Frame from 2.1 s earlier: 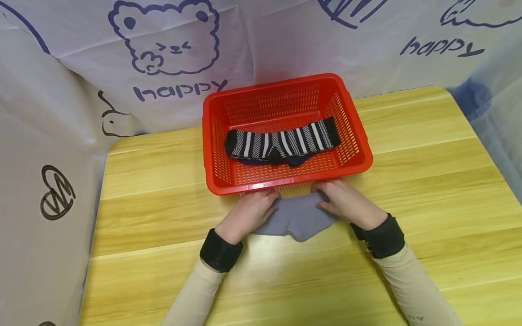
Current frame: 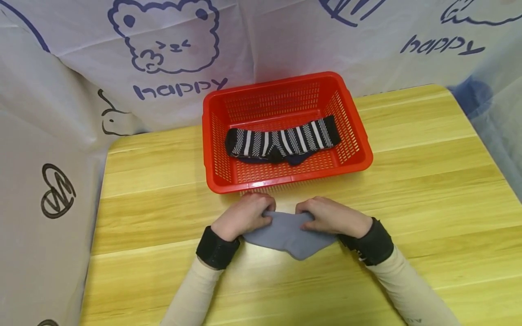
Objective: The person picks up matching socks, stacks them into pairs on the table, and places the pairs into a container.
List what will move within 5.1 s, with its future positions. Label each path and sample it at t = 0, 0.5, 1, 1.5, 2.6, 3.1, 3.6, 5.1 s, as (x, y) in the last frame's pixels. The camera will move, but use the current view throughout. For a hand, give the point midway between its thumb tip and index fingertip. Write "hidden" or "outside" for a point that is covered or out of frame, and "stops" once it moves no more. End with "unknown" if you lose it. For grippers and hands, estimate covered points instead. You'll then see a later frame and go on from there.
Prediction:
pair of gray socks: (290, 233) (297, 227) (301, 208) (283, 130) (283, 139) (286, 139) (276, 144) (282, 142)
left hand: (267, 214) (265, 221) (255, 206) (238, 122) (247, 126) (251, 123) unknown
right hand: (299, 222) (315, 214) (327, 187) (308, 115) (303, 124) (304, 117) (280, 150) (300, 143)

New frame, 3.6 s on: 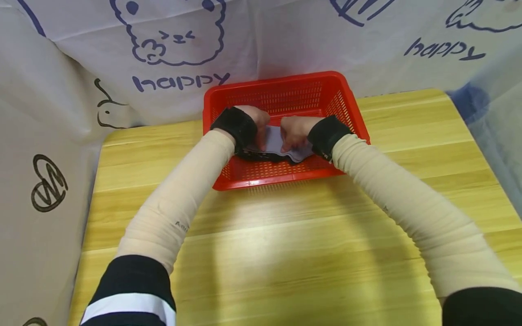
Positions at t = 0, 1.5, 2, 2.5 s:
right hand: (282, 148) (301, 143) (303, 144) unknown

